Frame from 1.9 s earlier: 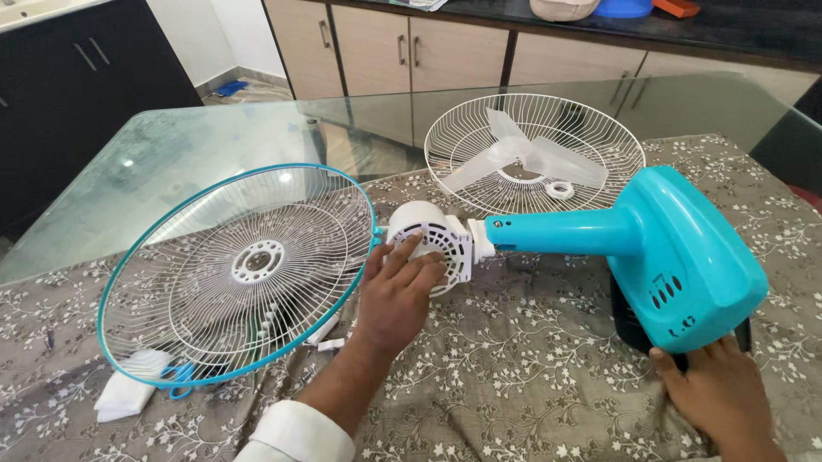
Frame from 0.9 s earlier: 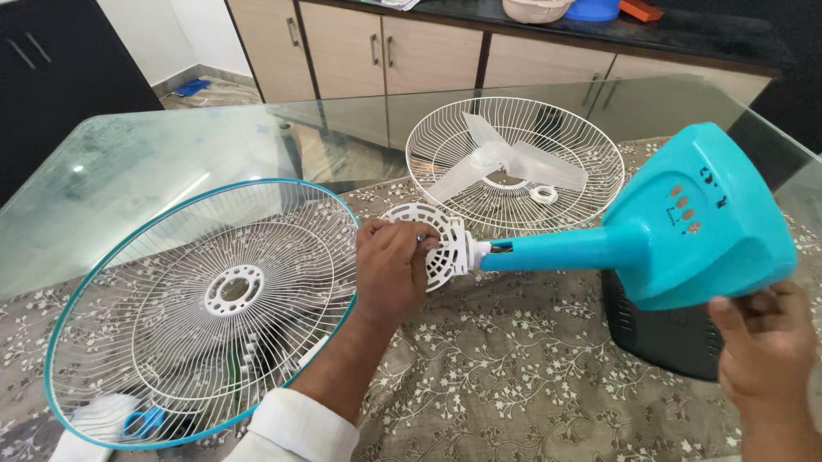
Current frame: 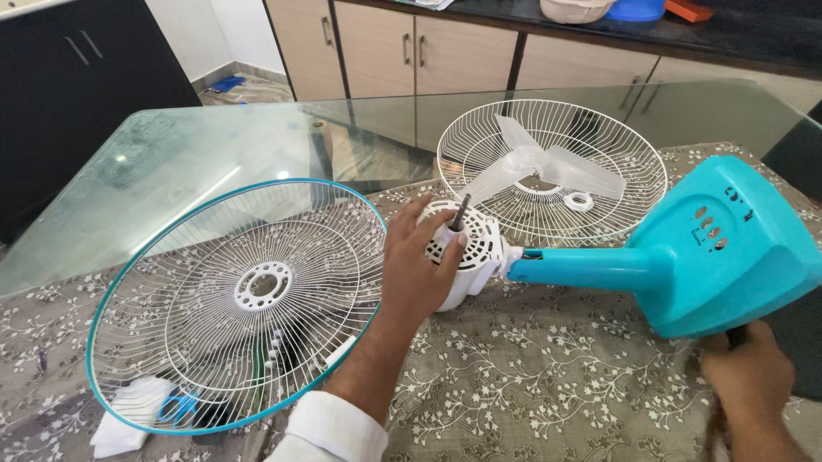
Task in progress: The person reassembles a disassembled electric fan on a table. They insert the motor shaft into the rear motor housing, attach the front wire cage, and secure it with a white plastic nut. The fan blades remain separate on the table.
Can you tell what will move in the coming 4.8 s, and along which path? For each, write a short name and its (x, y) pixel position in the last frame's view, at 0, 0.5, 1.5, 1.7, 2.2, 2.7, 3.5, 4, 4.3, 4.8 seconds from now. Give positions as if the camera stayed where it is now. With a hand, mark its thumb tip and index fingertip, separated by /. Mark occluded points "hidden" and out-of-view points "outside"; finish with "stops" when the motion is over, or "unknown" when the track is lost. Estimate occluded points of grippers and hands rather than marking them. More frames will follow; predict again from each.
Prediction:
turquoise fan body with white motor: (623, 268) (624, 273) (636, 288) (638, 288) stops
blue-rimmed wire fan cage: (250, 293) (250, 293) (250, 293) (250, 293) (250, 293) (239, 294) (244, 182) (515, 306) (508, 295) (473, 303)
black fan base plate: (777, 334) (800, 364) stops
left hand: (459, 240)/(444, 208) (475, 296)/(399, 236) (499, 324)/(415, 265) (492, 327)/(410, 267) (381, 356)/(365, 342) (286, 354)/(299, 354) (303, 406)/(281, 352) (382, 438)/(383, 391) (363, 432)/(370, 380) (352, 392)/(363, 376)
right hand: (710, 328)/(734, 334) (661, 325)/(690, 314) (675, 327)/(734, 325) (678, 323)/(744, 328) (645, 338)/(725, 343) (610, 368)/(650, 345) (626, 353)/(613, 325) (754, 413)/(670, 307) (764, 429)/(669, 299) (665, 385)/(612, 308)

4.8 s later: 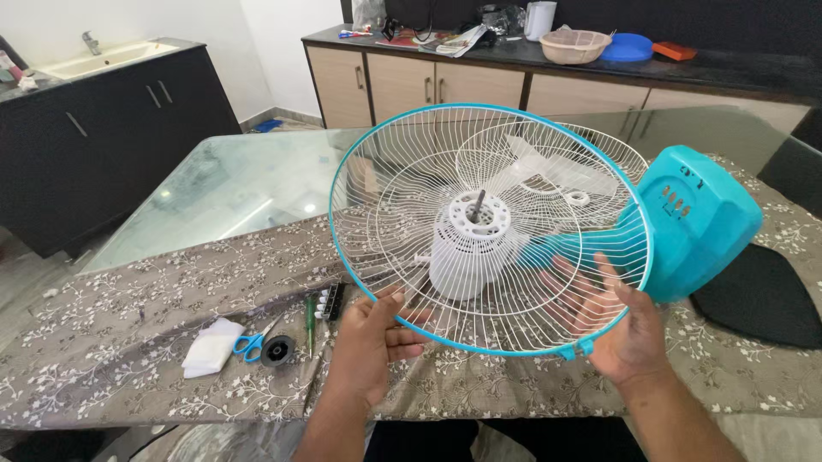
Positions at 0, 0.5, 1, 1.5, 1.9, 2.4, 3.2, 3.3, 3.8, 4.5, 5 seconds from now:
black round blade cap: (279, 349) (279, 349) (279, 349) (279, 349) (279, 349) (279, 349) (282, 354) (284, 354) (292, 339) stops
left hand: (396, 294)/(402, 294) (382, 284)/(395, 299) (365, 284)/(366, 287) (370, 299)/(381, 296) (379, 346)/(368, 329) (299, 362)/(288, 356) (296, 359)/(259, 349) (300, 357)/(262, 347) (318, 335)/(270, 321) (382, 335)/(377, 316) (341, 288)/(338, 279)
right hand: (620, 281)/(593, 255) (630, 275)/(578, 261) (647, 275)/(589, 260) (654, 280)/(581, 268) (566, 312)/(528, 321) outside/(450, 445) (564, 322)/(581, 311) (563, 321)/(582, 311) (598, 303)/(615, 297) (707, 317)/(713, 321) (746, 283)/(750, 289)

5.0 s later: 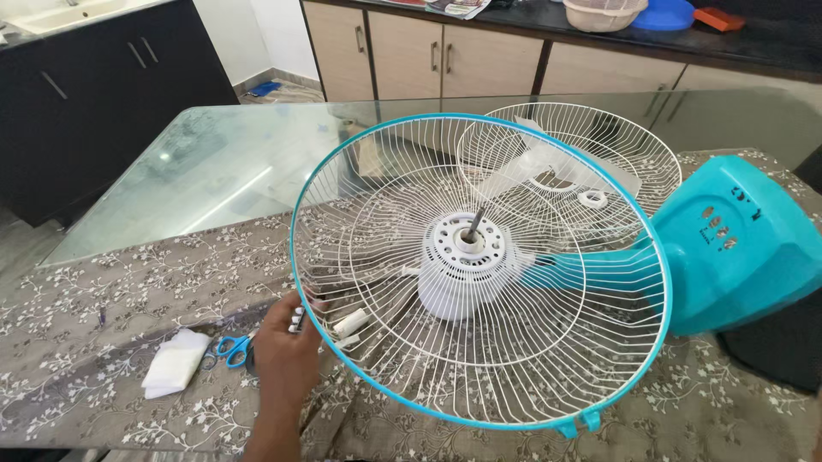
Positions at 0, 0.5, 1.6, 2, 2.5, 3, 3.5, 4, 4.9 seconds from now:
white wire fan cage: (565, 169) (565, 169) (606, 149) (666, 118) (744, 100) (810, 101) (720, 105) (351, 277) outside
translucent fan blades: (543, 157) (543, 157) (585, 135) (659, 102) (742, 77) (806, 72) (688, 65) (312, 231) outside
white plastic ring nut: (592, 199) (592, 199) (618, 187) (676, 161) (759, 151) outside (731, 182) (433, 322) (172, 284)
left hand: (314, 303)/(313, 290) (279, 260)/(282, 233) (256, 272)/(257, 250) (253, 290)/(254, 262) (316, 303)/(316, 280) (384, 314)/(378, 297) (412, 341)/(402, 315) (206, 417)/(231, 321) outside
right hand: (784, 310)/(788, 316) (745, 236)/(751, 243) (713, 195)/(718, 201) (737, 190)/(740, 196) (795, 189)/(795, 197) outside outside (573, 329)/(585, 328) (322, 441)/(303, 403)

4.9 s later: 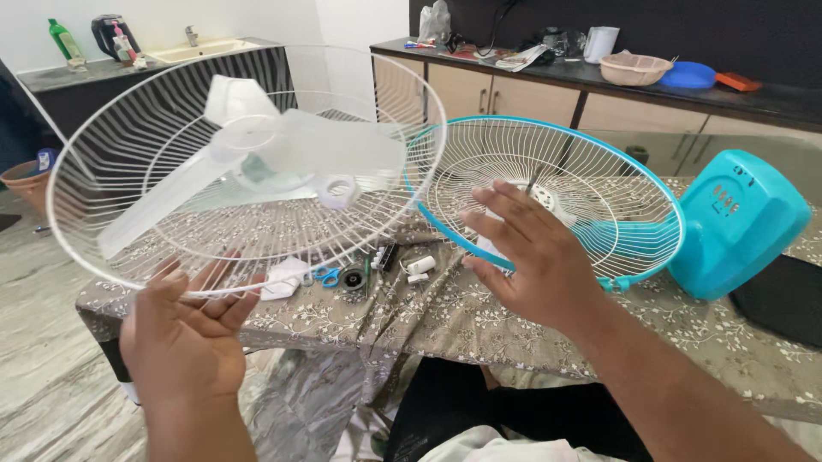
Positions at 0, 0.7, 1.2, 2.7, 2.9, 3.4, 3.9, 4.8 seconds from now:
white wire fan cage: (254, 167) (244, 232) (310, 226) (303, 237) (303, 237) (303, 237) (310, 249) (312, 256)
translucent fan blades: (250, 135) (237, 215) (298, 215) (292, 231) (292, 231) (292, 231) (300, 239) (301, 239)
white plastic ring nut: (338, 191) (308, 242) (356, 234) (351, 243) (351, 243) (351, 243) (357, 256) (369, 265)
black round blade cap: (352, 278) (352, 278) (352, 278) (352, 278) (366, 288) (415, 292) (419, 286) hidden
left hand: (171, 281)/(177, 258) (245, 300)/(217, 304) (310, 274)/(286, 286) (412, 311)/(382, 290) (411, 314)/(382, 293) (407, 299)/(402, 284) (372, 298)/(360, 293) (361, 273)/(360, 272)
right hand: (465, 260)/(465, 221) (420, 350)/(423, 333) (418, 350)/(413, 328) (437, 341)/(434, 318) (438, 339)/(435, 317) (430, 351)/(415, 299) (410, 359)/(407, 310) (408, 311)/(410, 286)

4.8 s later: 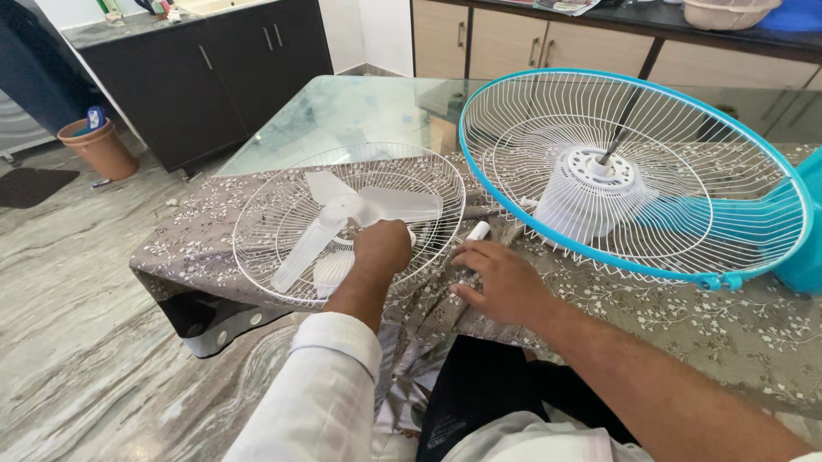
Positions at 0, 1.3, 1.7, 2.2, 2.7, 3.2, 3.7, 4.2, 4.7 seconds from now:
white plastic ring nut: (408, 236) (598, 217) (660, 169) (723, 135) (695, 151) (697, 150) (675, 122) outside (786, 204)
left hand: (400, 244)/(399, 243) (611, 246)/(585, 177) (650, 190)/(647, 124) (509, 136)/(492, 86) (460, 134)/(453, 102) (459, 133)/(457, 107) (553, 181)/(552, 132) (462, 127)/(435, 122) (469, 164)/(478, 164)
right hand: (452, 291)/(455, 263) (593, 238)/(614, 213) (640, 202)/(653, 169) (707, 155)/(723, 136) (679, 170)/(693, 156) (682, 168)/(693, 152) (666, 134)/(675, 140) (815, 155)/(820, 165) (789, 191)/(751, 201)

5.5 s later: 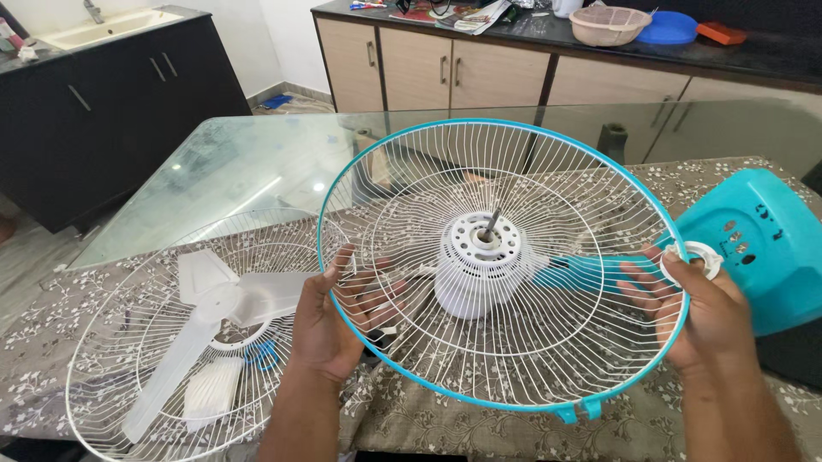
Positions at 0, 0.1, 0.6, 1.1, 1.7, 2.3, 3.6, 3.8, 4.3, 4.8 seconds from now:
white plastic ring nut: (691, 263) (688, 261) (683, 272) (684, 281) (669, 245) (662, 243) (671, 255) (680, 251) (674, 261) (667, 262)
left hand: (332, 268)/(353, 246) (333, 268)/(353, 245) (320, 263)/(349, 240) (314, 256)/(344, 237) (350, 307)/(341, 271) (321, 299)/(346, 273) (315, 266)/(340, 236) (309, 265)/(343, 236) (309, 244)/(345, 221) (312, 232)/(352, 214)
right hand: (674, 255)/(664, 247) (673, 254)/(662, 247) (665, 272)/(659, 260) (673, 277)/(659, 266) (674, 236)/(646, 227) (679, 231)/(648, 225) (697, 253)/(651, 239) (703, 249)/(669, 241) (699, 260)/(666, 261) (710, 254)/(647, 249)

